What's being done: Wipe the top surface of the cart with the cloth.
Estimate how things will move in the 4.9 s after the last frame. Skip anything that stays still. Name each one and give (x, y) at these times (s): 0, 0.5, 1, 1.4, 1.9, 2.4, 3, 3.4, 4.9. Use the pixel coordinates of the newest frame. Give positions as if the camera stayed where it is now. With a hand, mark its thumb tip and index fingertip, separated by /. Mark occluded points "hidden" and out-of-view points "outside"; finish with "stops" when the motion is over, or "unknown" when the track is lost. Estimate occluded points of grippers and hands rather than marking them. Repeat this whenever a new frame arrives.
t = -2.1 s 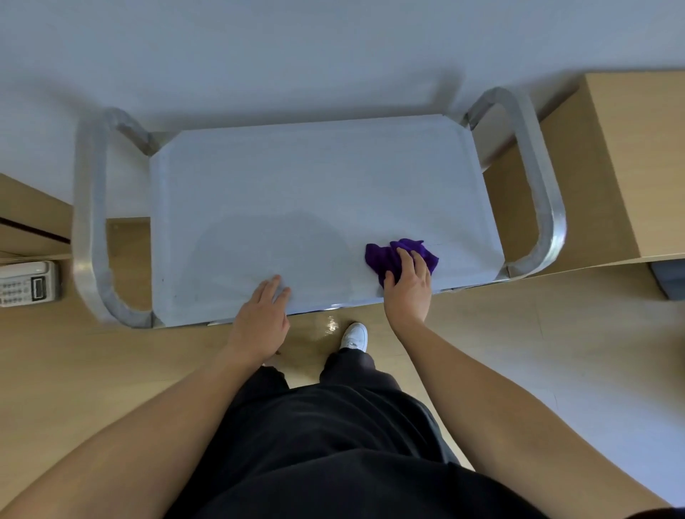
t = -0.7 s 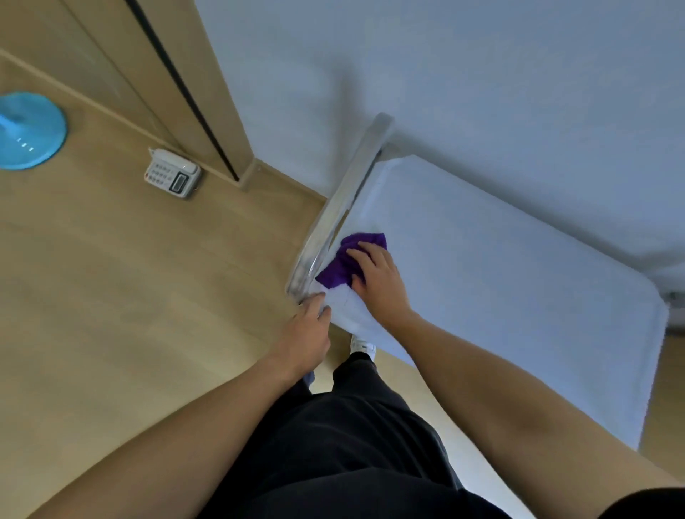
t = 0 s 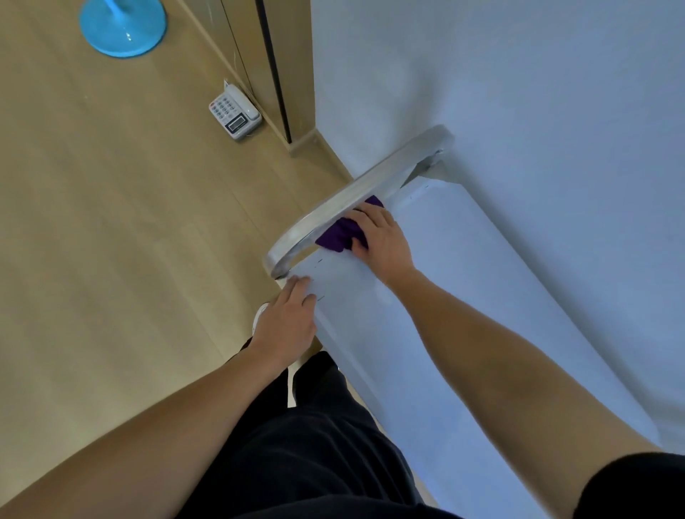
purple cloth: (348, 228) (408, 186) (445, 175) (491, 220) (587, 340) (569, 346) (444, 281) (514, 371) (431, 262)
left hand: (313, 314)/(315, 294) (339, 301)/(340, 270) (375, 295)/(382, 263) (403, 307)/(413, 278) (457, 362)/(477, 344) (449, 359)/(474, 346) (379, 320)/(401, 303) (353, 315)/(376, 299) (343, 310)/(358, 290)
right hand: (356, 241)/(351, 215) (409, 203)/(413, 179) (446, 188)/(454, 163) (493, 236)/(506, 212) (585, 356)/(610, 341) (547, 357)/(569, 344) (433, 303)/(446, 279) (495, 378)/(525, 373) (428, 277)/(446, 256)

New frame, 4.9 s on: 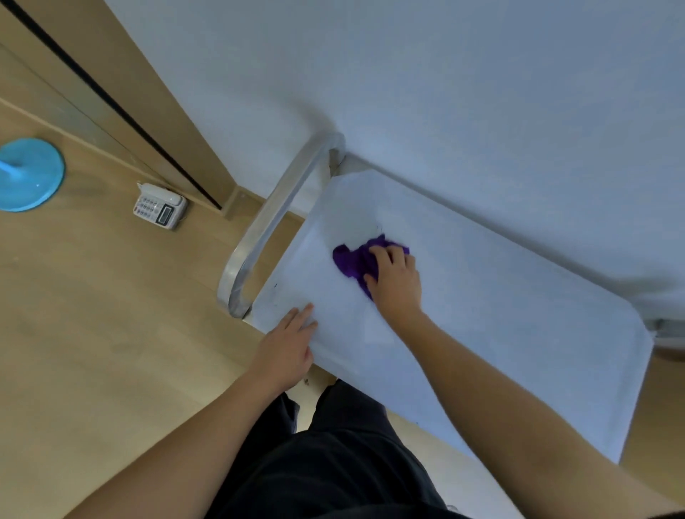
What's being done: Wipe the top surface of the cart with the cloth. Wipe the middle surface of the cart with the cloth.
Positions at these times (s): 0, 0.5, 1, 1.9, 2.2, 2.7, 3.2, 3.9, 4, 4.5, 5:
purple cloth: (366, 261) (345, 377) (311, 444) outside outside outside (240, 480) (313, 392) (324, 370) (316, 317) (311, 316)
left hand: (309, 342)/(316, 317) (328, 373)/(328, 376) (310, 438)/(318, 443) outside/(338, 488) outside (273, 511)/(275, 501) (226, 447)/(238, 442) (282, 377)/(296, 362) (291, 362)/(302, 353) (301, 338)/(302, 338) (295, 343)/(301, 334)
right hand: (369, 275)/(376, 250) (337, 386)/(370, 366) (280, 465)/(332, 444) outside outside outside/(305, 505) (219, 480)/(247, 449) (316, 395)/(321, 384) (326, 373)/(332, 364) (321, 326)/(323, 308) (312, 325)/(312, 307)

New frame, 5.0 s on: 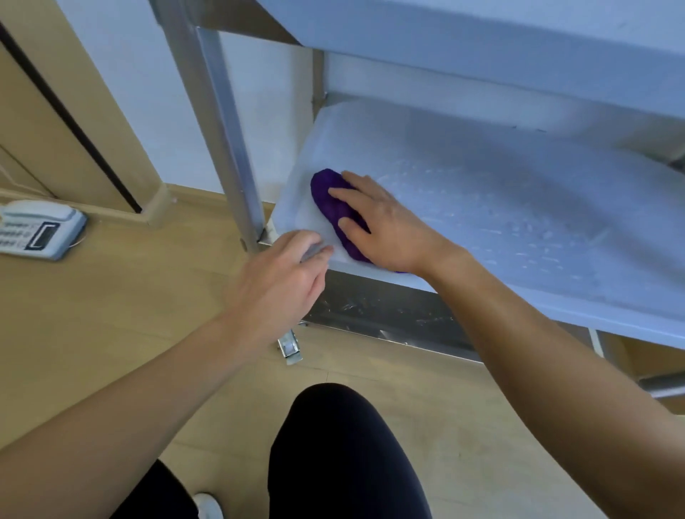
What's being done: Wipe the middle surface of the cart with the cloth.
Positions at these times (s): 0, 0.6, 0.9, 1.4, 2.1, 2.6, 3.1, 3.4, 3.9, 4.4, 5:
purple cloth: (338, 207) (325, 193) (306, 211) (316, 222) (319, 206) (359, 173) (359, 175) (425, 181) (344, 202) (331, 218) (366, 192)
left hand: (319, 265)/(327, 249) (300, 261)/(318, 253) (292, 273)/(315, 249) (287, 283)/(304, 252) (297, 292)/(303, 255) (335, 249)/(337, 242) (337, 246)/(343, 241) (340, 247)/(346, 239) (329, 250)/(334, 241) (307, 257)/(317, 244) (330, 230)/(330, 231)
right hand: (346, 219)/(335, 193) (348, 198)/(328, 183) (327, 219)/(307, 196) (343, 227)/(316, 209) (341, 212)/(322, 190) (379, 181)/(360, 158) (376, 190)/(362, 159) (440, 195)/(430, 169) (364, 220)/(348, 192) (355, 231)/(334, 208) (387, 204)/(370, 180)

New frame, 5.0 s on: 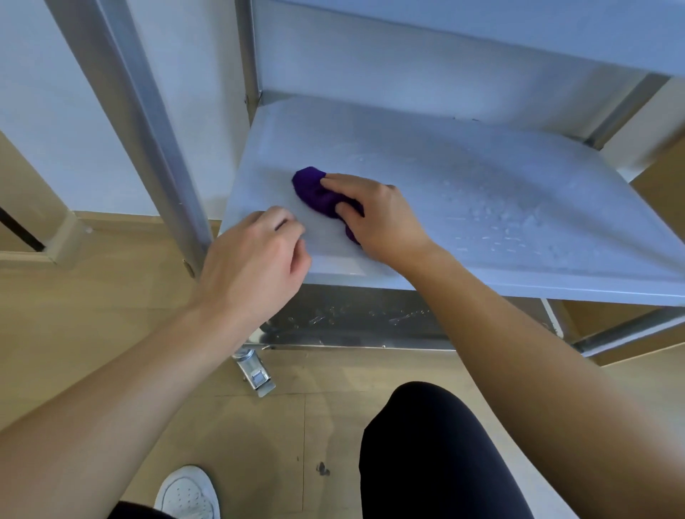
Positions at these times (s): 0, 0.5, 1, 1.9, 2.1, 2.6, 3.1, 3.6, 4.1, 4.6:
purple cloth: (323, 195) (292, 160) (341, 135) (307, 100) (286, 101) (308, 107) (370, 112) (318, 115) (260, 150) (265, 92)
left hand: (291, 241)/(290, 243) (312, 234)/(298, 209) (315, 230)/(302, 201) (317, 231)/(304, 204) (316, 231)/(304, 204) (316, 230)/(305, 204) (318, 231)/(305, 207) (318, 231)/(305, 205) (317, 230)/(305, 202) (319, 235)/(305, 208)
right hand: (348, 205)/(325, 181) (312, 172)/(293, 147) (355, 146)/(343, 119) (324, 113)/(315, 94) (305, 115)/(288, 92) (323, 123)/(314, 103) (377, 128)/(376, 113) (333, 128)/(325, 112) (274, 149)/(258, 134) (285, 99)/(271, 100)

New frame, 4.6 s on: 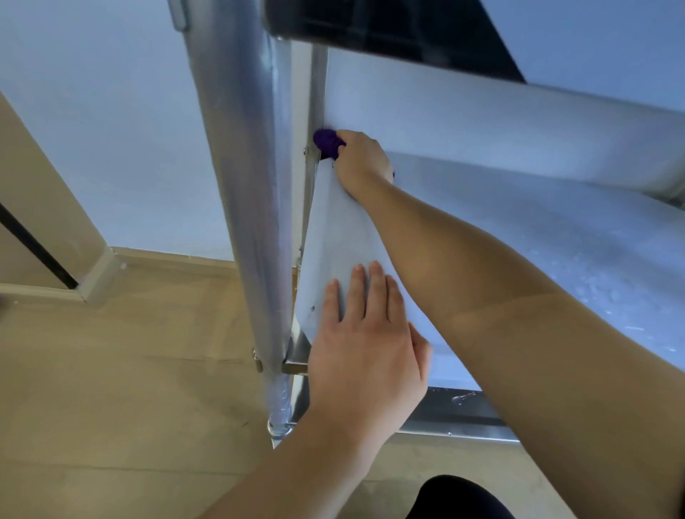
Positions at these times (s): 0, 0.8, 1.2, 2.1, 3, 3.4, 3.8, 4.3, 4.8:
purple cloth: (331, 144) (306, 180) (299, 227) (301, 244) (330, 309) (359, 331) (445, 274) (483, 282) (608, 295)
left hand: (404, 325)/(380, 283) (403, 324)/(381, 281) (404, 321)/(382, 278) (342, 395)/(371, 338) (343, 435)/(357, 358) (346, 436)/(353, 361) (408, 384)/(387, 354) (485, 348)/(462, 333) (572, 362)/(542, 353)
right hand: (352, 152)/(335, 153) (327, 166)/(299, 177) (319, 209)/(290, 221) (316, 235)/(285, 238) (346, 307)/(314, 304) (389, 332)/(358, 325) (470, 287)/(448, 259) (516, 304)/(488, 272) (643, 319)/(614, 283)

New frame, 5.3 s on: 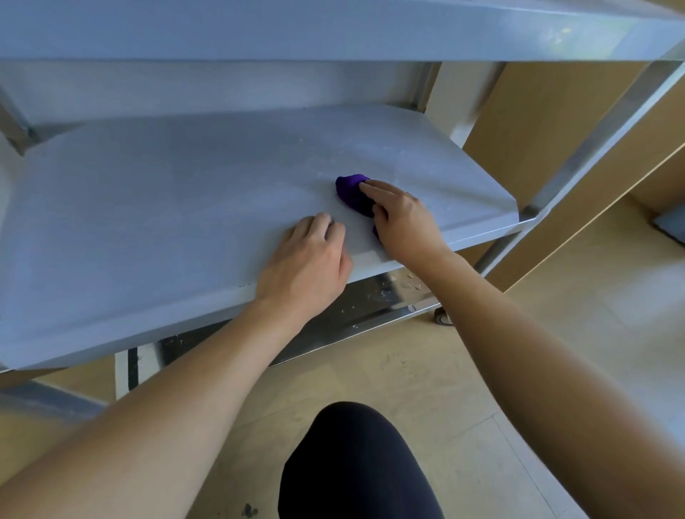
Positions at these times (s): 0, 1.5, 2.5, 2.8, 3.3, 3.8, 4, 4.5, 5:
purple cloth: (359, 195) (465, 172) (377, 181) (372, 184) (342, 192) (345, 192) (379, 186) (467, 170) (484, 164)
left hand: (335, 246)/(328, 242) (331, 250)/(328, 242) (328, 245)/(322, 243) (329, 245)/(323, 242) (329, 247)/(324, 248) (328, 248)/(324, 243) (370, 233)/(365, 225) (439, 222)/(435, 214) (440, 222)/(437, 215)
right hand: (381, 204)/(362, 186) (474, 189)/(464, 172) (400, 193)/(383, 168) (391, 202)/(371, 176) (366, 203)/(347, 181) (369, 201)/(349, 179) (404, 195)/(382, 175) (472, 190)/(468, 187) (480, 196)/(488, 171)

